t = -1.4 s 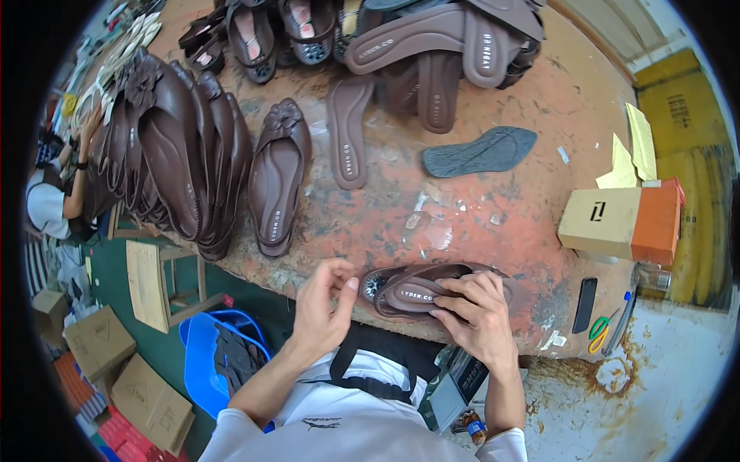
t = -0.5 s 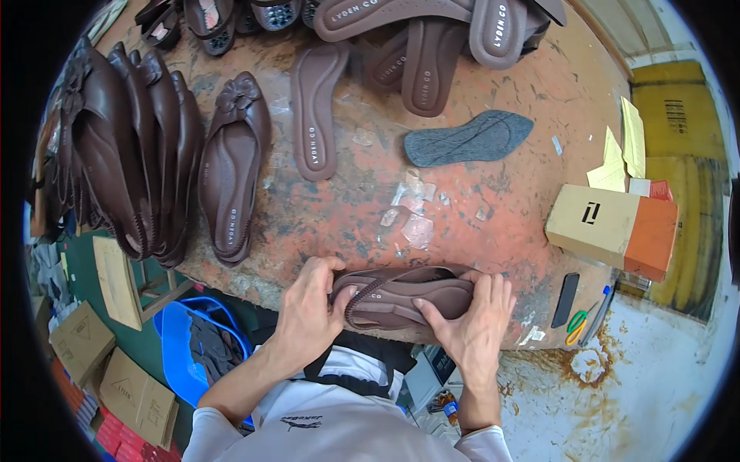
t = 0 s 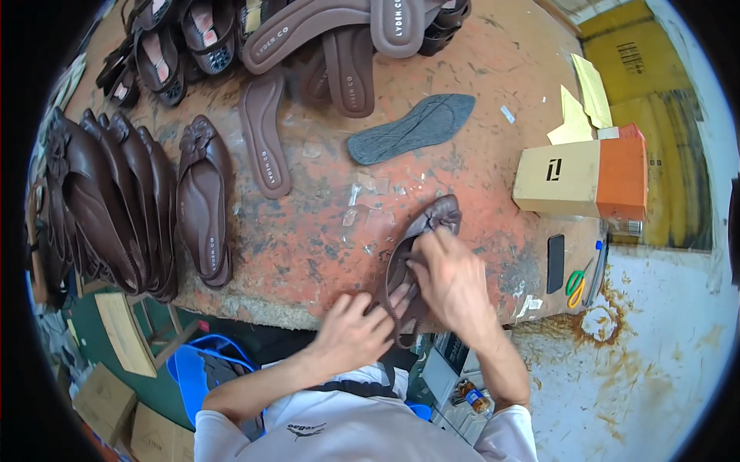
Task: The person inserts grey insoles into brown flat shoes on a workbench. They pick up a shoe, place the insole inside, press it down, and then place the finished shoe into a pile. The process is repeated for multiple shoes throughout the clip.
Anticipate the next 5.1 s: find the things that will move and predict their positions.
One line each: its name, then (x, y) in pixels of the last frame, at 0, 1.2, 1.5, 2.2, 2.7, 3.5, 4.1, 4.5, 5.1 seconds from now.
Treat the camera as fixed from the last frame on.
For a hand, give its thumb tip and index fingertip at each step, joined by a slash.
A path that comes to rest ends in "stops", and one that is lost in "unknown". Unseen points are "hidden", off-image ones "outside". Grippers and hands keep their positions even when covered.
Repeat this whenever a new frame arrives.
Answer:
brown slingback flat shoe with flower: (419, 263) (429, 243) (419, 249) (184, 199) (191, 214) stops
brown slingback flat shoe with flower: hidden outside outside outside outside (384, 293) (370, 300) (373, 297) (369, 301)
brown insole with grey underside: (407, 280) hidden hidden (185, 212) (187, 218) (191, 228) stops
brown insole with grey underside: (265, 134) (265, 134) (265, 134) (265, 134) (279, 143) (507, 328) (386, 300) (359, 299) (363, 304)
left hand: (392, 338)/(393, 316) (424, 319)/(414, 304) (417, 320)/(410, 306) (244, 278)/(214, 253) (188, 15)/outside (326, 327)/(329, 309) (284, 304)/(284, 303) (298, 293)/(296, 289) (319, 297)/(302, 282)
right hand: (410, 275)/(422, 253) (387, 256)/(434, 229) (383, 236)/(423, 218) (227, 202)/(239, 168) (291, 196)/(304, 161) (501, 328)/(524, 292) (404, 322)/(402, 303) (368, 316)/(360, 300) (380, 304)/(397, 277)

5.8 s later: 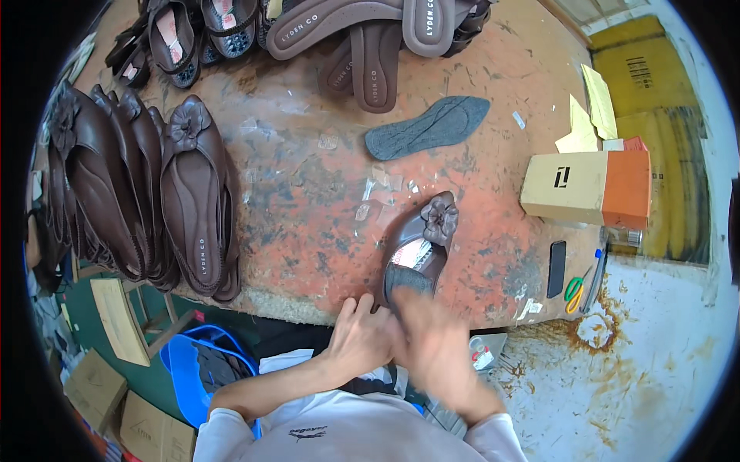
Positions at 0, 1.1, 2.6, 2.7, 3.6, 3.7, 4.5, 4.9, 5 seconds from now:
brown slingback flat shoe with flower: (416, 256) (422, 243) hidden hidden (198, 187) stops
brown slingback flat shoe with flower: (173, 40) (173, 40) (174, 96) (183, 151) (394, 301) (393, 302) (391, 305) (399, 304) (431, 279)
brown insole with grey underside: (408, 286) hidden hidden hidden (197, 206) stops
brown insole with grey underside: (427, 128) (427, 128) (477, 189) (486, 200) (376, 301) (375, 301) (386, 307) (401, 305) (421, 293)
left hand: (394, 341)/(385, 324) (411, 324)/(397, 312) (201, 150)/(116, 148) (249, 261)/(173, 289) (310, 285)/(308, 275) (313, 286)/(311, 276) (334, 296)/(322, 270) (356, 327)/(362, 317) (389, 348)/(394, 330)
right hand: (380, 336)/(398, 296) (378, 252)/(425, 229) (456, 212)/(462, 194) (476, 223)/(482, 207) (389, 316)/(386, 300) (384, 316)/(380, 300) (410, 303)/(444, 289) (415, 282)/(440, 271) (413, 294)/(432, 276)

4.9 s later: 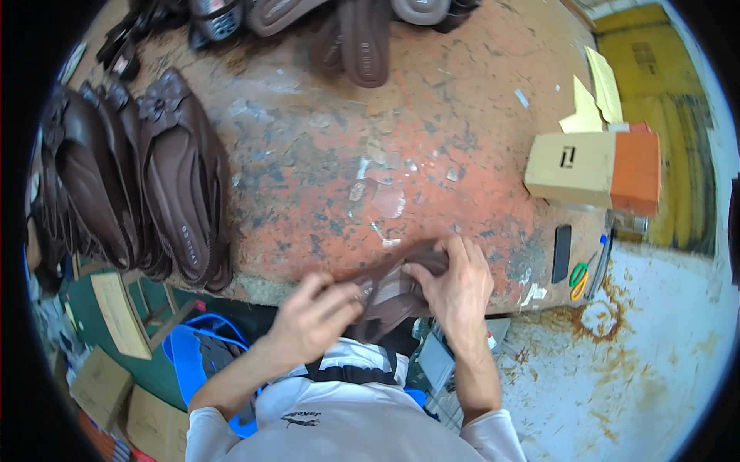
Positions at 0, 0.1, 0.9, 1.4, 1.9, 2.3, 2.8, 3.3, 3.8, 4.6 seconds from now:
brown slingback flat shoe with flower: (395, 289) (429, 262) (436, 242) (446, 239) (259, 66) (230, 138) (224, 135) (152, 140) (91, 146) (86, 144)
brown insole with grey underside: (395, 291) (417, 277) hidden hidden (241, 98) (216, 162) (192, 172) hidden hidden hidden
bunch of stacked brown flat shoes: (95, 179) (95, 179) (95, 179) (95, 179) (95, 179) (95, 179) (112, 148) (89, 143) (55, 152) (72, 144)
left hand: (350, 314)/(355, 304) (387, 335)/(391, 316) (413, 323)/(409, 305) (418, 317)/(412, 308) (245, 269)/(198, 241) (112, 263)/(77, 274) (81, 216)/(63, 218) (64, 201)/(52, 198) unknown
right hand: (412, 265)/(438, 253) (409, 279)/(429, 259) (379, 266)/(443, 229) (408, 223)/(450, 216) (266, 92)/(286, 38) (255, 160)/(241, 113) (261, 169)/(257, 142) (119, 178)/(148, 136) (75, 179)/(100, 129) outside

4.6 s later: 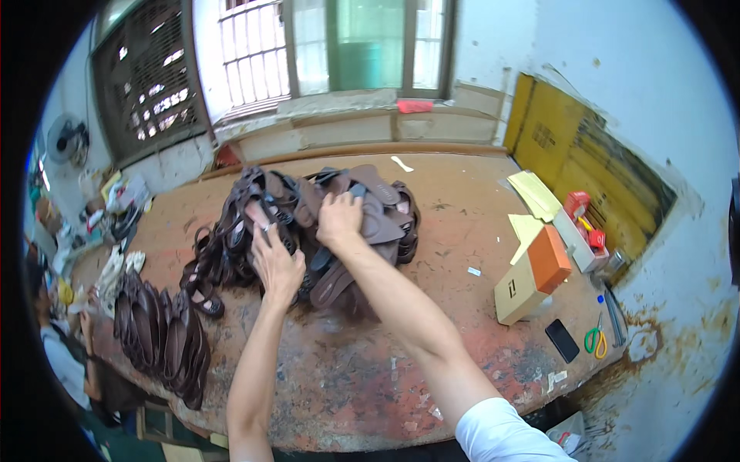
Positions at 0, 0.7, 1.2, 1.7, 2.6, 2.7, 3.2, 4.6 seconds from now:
brown slingback flat shoe with flower: hidden (407, 203) (463, 322) (435, 422) (414, 411) (412, 411) (411, 413) (446, 381)
brown insole with grey underside: (356, 194) (509, 230) (527, 394) (490, 425) (405, 416) (403, 416) (403, 418) hidden
left hand: (299, 252)/(279, 224) (423, 231)/(412, 209) (450, 355)/(454, 343) (415, 460)/(419, 452) (363, 425)/(366, 419) (366, 424)/(367, 418) (383, 426)/(368, 410) (458, 445)/(450, 433)
right hand: (330, 222)/(336, 199) (544, 241)/(543, 233) (546, 351)/(529, 360) (496, 443)/(502, 422) (420, 431)/(412, 421) (415, 432)/(407, 421) (422, 428)/(420, 406) (409, 416)/(437, 380)

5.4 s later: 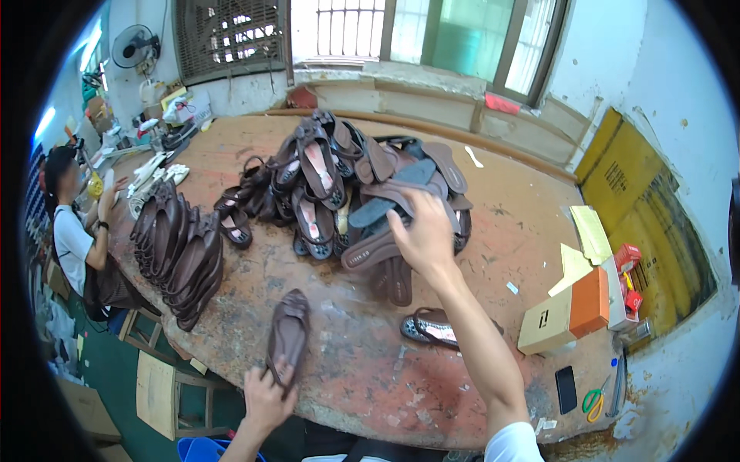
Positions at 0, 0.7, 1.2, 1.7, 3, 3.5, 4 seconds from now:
brown slingback flat shoe with flower: (287, 341) (278, 324) stops
brown slingback flat shoe with flower: (439, 329) (448, 335) (452, 352) (412, 412) (405, 414) (405, 415) (446, 395)
brown insole with grey underside: (286, 349) (278, 334) stops
brown insole with grey underside: hidden (407, 148) (539, 394) (492, 372) (397, 414) (400, 415) (440, 396)
left hand: (294, 392)/(288, 370) (435, 344)/(445, 314) (426, 381)/(432, 360) (378, 441)/(381, 405) (362, 417)/(355, 394) (363, 420)/(366, 403) (424, 452)/(424, 441)
right hand: (393, 214)/(405, 192) (401, 158)/(399, 154) (551, 391)/(555, 374) (488, 390)/(503, 384) (396, 433)/(397, 419) (423, 425)/(445, 406) (395, 439)/(438, 401)

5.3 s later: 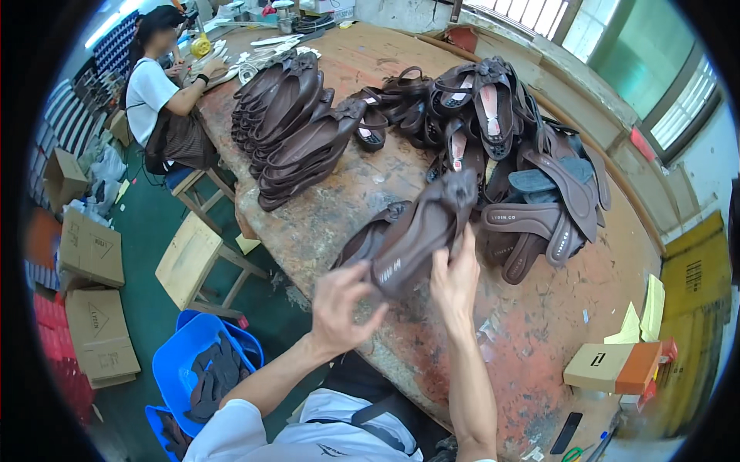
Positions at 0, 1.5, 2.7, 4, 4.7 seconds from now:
brown slingback flat shoe with flower: (423, 234) (371, 222) stops
brown slingback flat shoe with flower: hidden hidden (471, 378) (484, 376) (491, 367)
brown insole with grey underside: (412, 247) (369, 229) stops
brown insole with grey underside: hidden (614, 124) (465, 378) (475, 379) hidden
left hand: (381, 311)/(369, 284) (549, 313)/(561, 303) (399, 338)/(400, 332) (432, 405)/(440, 396) (444, 419)/(448, 403)
right hand: (442, 248)/(470, 219) (645, 165)/(640, 160) (465, 397)/(472, 383) (477, 380)/(491, 371) (454, 362)/(495, 354)

